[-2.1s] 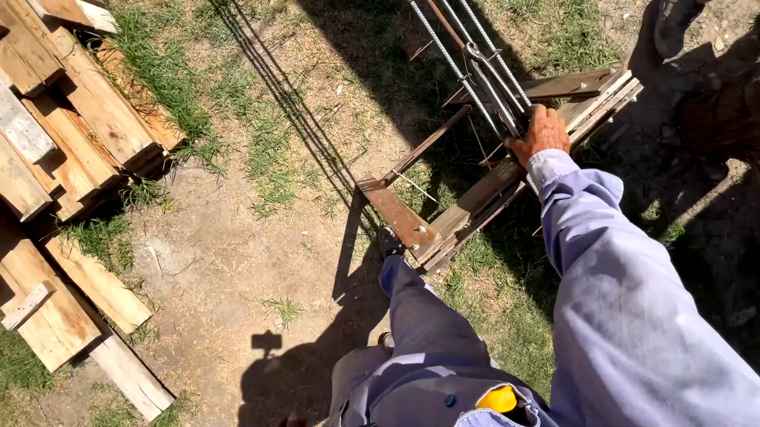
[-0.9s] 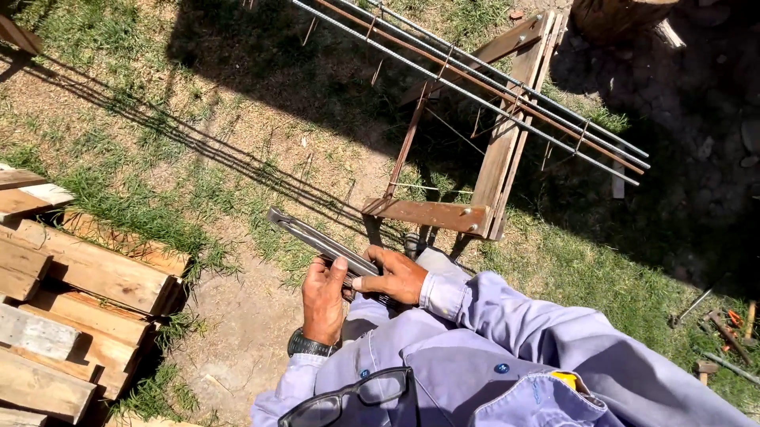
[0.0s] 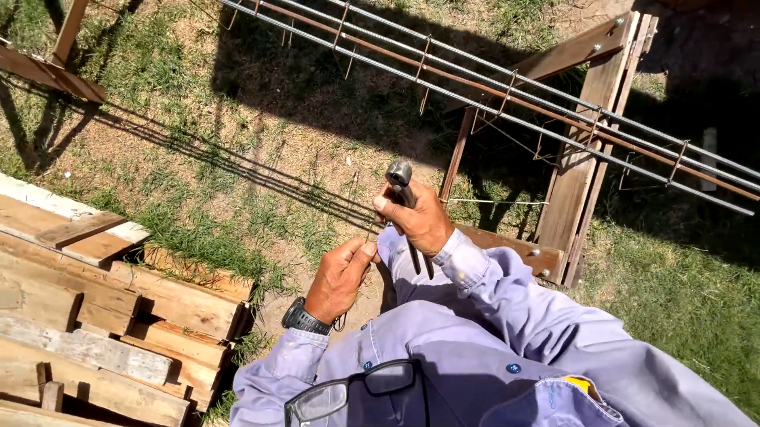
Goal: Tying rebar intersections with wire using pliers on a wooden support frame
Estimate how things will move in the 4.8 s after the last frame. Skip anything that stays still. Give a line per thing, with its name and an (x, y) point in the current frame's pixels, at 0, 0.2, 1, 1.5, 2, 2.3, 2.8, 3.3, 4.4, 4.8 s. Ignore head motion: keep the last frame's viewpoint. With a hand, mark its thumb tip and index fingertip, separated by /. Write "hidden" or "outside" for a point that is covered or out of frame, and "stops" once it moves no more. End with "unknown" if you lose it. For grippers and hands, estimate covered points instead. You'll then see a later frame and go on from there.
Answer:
long steel pliers: (407, 211) (424, 176) (457, 143) (473, 105) (422, 83) (438, 107) (439, 109) (449, 104) (432, 87) (431, 128)
bundle of tie wire: (342, 318) (391, 230) (316, 168) (346, 99) (331, 144) (348, 127) (351, 156) hidden hidden hidden
left hand: (371, 244)/(378, 262) (382, 210)/(379, 235) (343, 107)/(340, 119) (336, 102)/(327, 117) (346, 123)/(346, 133) (345, 125)/(348, 133) (348, 155)/(348, 163) (400, 108)/(405, 116) (417, 109)/(422, 109) (414, 121)/(415, 119)
right hand: (373, 199)/(378, 200) (396, 162)/(401, 167) (444, 117)/(447, 125) (472, 70)/(473, 75) (405, 62)/(412, 70) (414, 87)/(427, 92) (419, 93)/(424, 93) (434, 79)/(433, 76) (419, 59)/(423, 68) (412, 115)/(418, 116)

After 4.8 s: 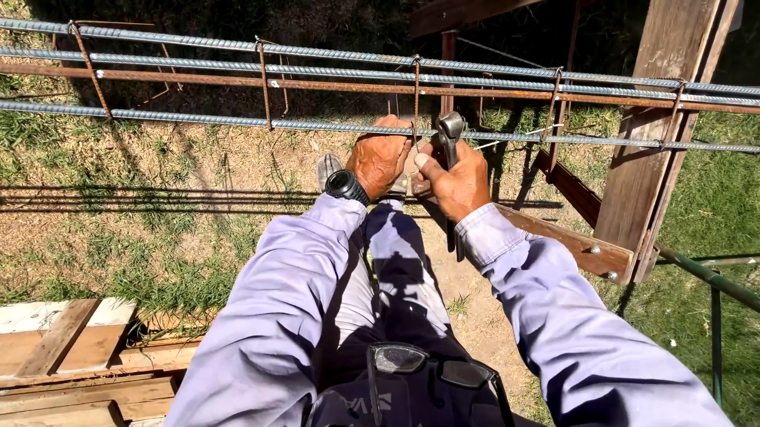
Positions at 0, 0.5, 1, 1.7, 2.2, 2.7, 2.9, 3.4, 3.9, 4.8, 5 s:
long steel pliers: (454, 172) (442, 168) (472, 166) (449, 159) (441, 162) (442, 158) (440, 153) (438, 158) (422, 124) stops
bundle of tie wire: hidden hidden (363, 246) hidden hidden hidden hidden (386, 294) (367, 280) (362, 265) (388, 282)
left hand: (413, 140)/(412, 135) (417, 145)/(410, 135) (419, 141)/(408, 139) (415, 134)/(403, 154) (417, 131)/(409, 139) (406, 145)/(404, 152) (399, 158)/(406, 153) (405, 163)/(415, 158) (421, 133)/(400, 154) (398, 145)/(397, 146) (410, 147)/(417, 146)
right hand: (420, 157)/(427, 154) (434, 158)/(433, 148) (429, 150)/(443, 125) (431, 112)/(420, 109) (424, 106)/(420, 118) (402, 138)/(415, 122) (408, 133)/(419, 128) (410, 126)/(411, 133) stops

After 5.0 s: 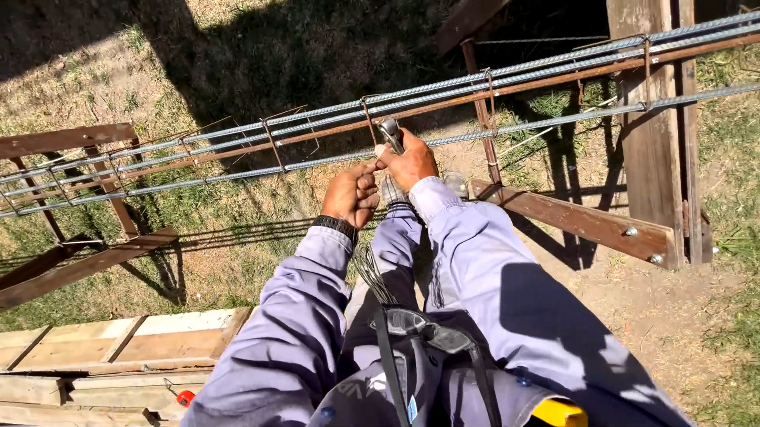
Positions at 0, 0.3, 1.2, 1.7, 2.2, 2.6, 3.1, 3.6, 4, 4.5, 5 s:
long steel pliers: (395, 142) (405, 150) (409, 223) (408, 219) (407, 220) (397, 209) (391, 232) (424, 193) (418, 200) (396, 223) (422, 205)
bundle of tie wire: (372, 273) (379, 277) (366, 273) (370, 271) (405, 287) (400, 274) (392, 255) (418, 263) (435, 269) (390, 266) (396, 281)
left hand: (373, 164)/(384, 162) (372, 175)/(384, 161) (373, 169)/(383, 159) (377, 170)/(384, 163) (386, 173)/(396, 170) (418, 183)/(401, 187) (401, 184)/(394, 203) (437, 207)/(419, 203) (438, 211)/(425, 213) (399, 214)/(404, 222) (432, 224)/(425, 227)
right hand: (379, 149)/(388, 150) (379, 150)/(387, 148) (405, 244)/(409, 221) (397, 241)/(415, 225) (386, 253)/(402, 248) (390, 248)/(406, 250) (389, 296)/(389, 297) (446, 229)/(454, 224) (434, 284)/(441, 263) (402, 288)/(415, 302) (434, 273)/(453, 257)

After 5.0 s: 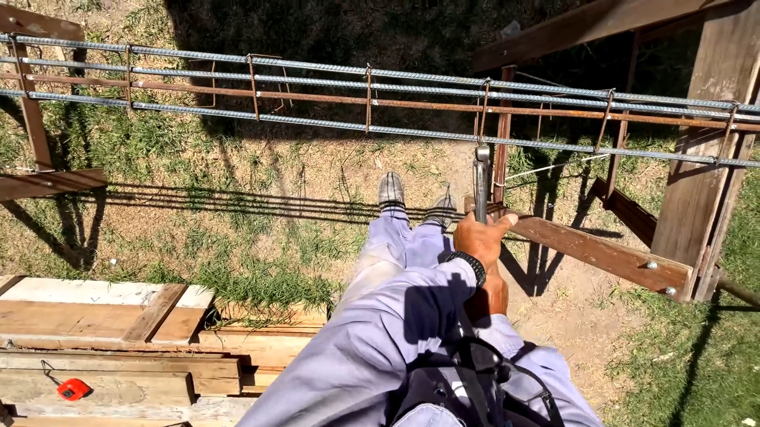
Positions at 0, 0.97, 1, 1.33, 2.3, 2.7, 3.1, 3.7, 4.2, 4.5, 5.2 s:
long steel pliers: (482, 202) (574, 207) (590, 198) outside (437, 130) (387, 70) (377, 74) (390, 142) (399, 155) (422, 161) (382, 152)
bundle of tie wire: (495, 269) (513, 303) (506, 308) hidden hidden hidden hidden hidden hidden hidden hidden
left hand: (511, 222)/(492, 224) (559, 264)/(566, 252) (558, 266)/(566, 252) (434, 260)/(424, 274) (354, 143)/(363, 146) (369, 139)/(365, 136) (380, 134)/(373, 146) (380, 136)/(376, 138) (377, 132)/(370, 135) (372, 129)/(365, 135) (378, 134)/(369, 134)
right hand: (470, 272)/(486, 260) (574, 251)/(556, 254) (579, 253)/(562, 249) outside (403, 92)/(408, 110) (380, 94)/(395, 92) (376, 98)/(387, 97) (385, 152)/(383, 146) (399, 155)/(393, 140) (392, 132)/(404, 118) (374, 105)/(380, 111)

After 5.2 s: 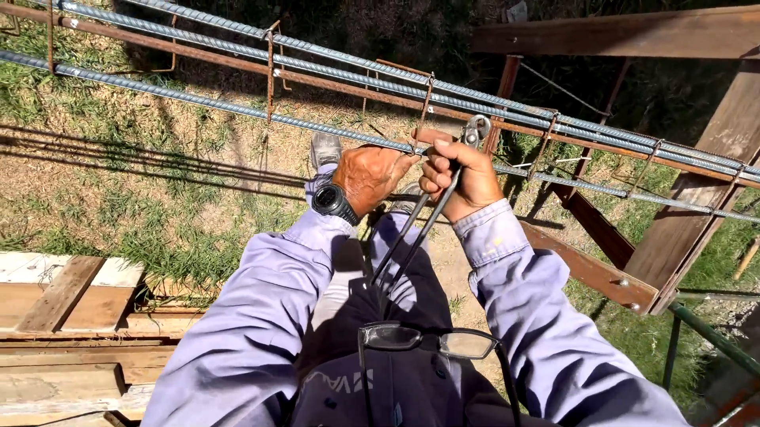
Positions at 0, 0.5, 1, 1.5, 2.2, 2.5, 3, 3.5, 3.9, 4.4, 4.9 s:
long steel pliers: (437, 196) (426, 204) (438, 199) (440, 200) (436, 189) (430, 167) (414, 141) (427, 151) (475, 222) (421, 276) (413, 257)
bundle of tie wire: hidden hidden hidden hidden hidden (376, 279) (338, 213) (382, 259) (358, 246) (362, 242) (367, 237)
left hand: (415, 158)/(399, 153) (412, 156)/(404, 154) (415, 153)/(398, 162) (414, 161)/(393, 170) (400, 184)/(394, 157) (412, 184)/(397, 152) (396, 142)/(384, 155) (408, 182)/(421, 174) (404, 176)/(411, 166) (401, 171)/(408, 162) (403, 170)/(405, 165)
right hand: (435, 138)/(439, 145) (422, 159)/(420, 148) (433, 132)/(432, 139) (408, 151)/(415, 148) (408, 139)/(412, 147) (399, 142)/(409, 141) (393, 139)/(396, 138) (405, 149)/(410, 149) (448, 175)/(449, 150) (410, 309)/(411, 279) (402, 283)/(408, 256)

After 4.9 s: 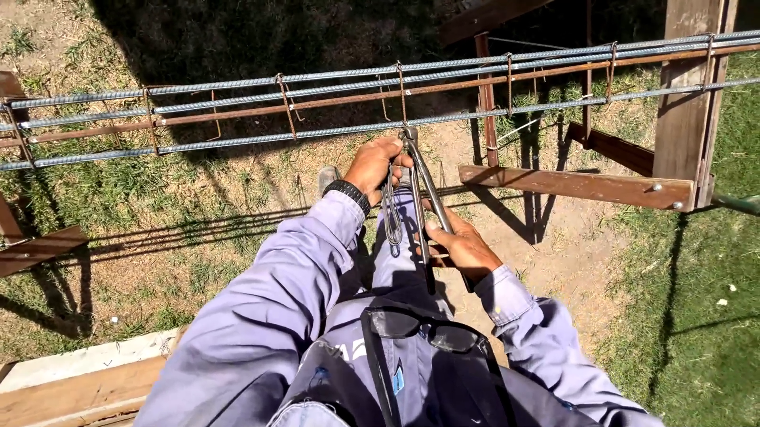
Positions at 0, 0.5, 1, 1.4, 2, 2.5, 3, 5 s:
long steel pliers: (424, 199) (419, 199) (412, 196) (405, 169) (415, 199) (412, 204) (409, 193) (355, 190)
bundle of tie wire: (391, 208) (403, 211) (402, 217) (407, 220) (413, 225) (413, 235) (413, 218) hidden
left hand: (399, 144)/(402, 142) (399, 148)/(403, 147) (432, 148)/(399, 146) (437, 160)/(408, 152) (439, 157)/(426, 158) (439, 197)/(430, 206) (430, 195)/(399, 188) (369, 218)/(366, 206)
right hand: (419, 218)/(423, 203) (414, 223)/(407, 233) (389, 244)/(404, 245) (404, 218)/(409, 207) (396, 265)/(408, 270) (398, 280)/(404, 270) (399, 256)/(406, 268) (678, 303)/(696, 321)

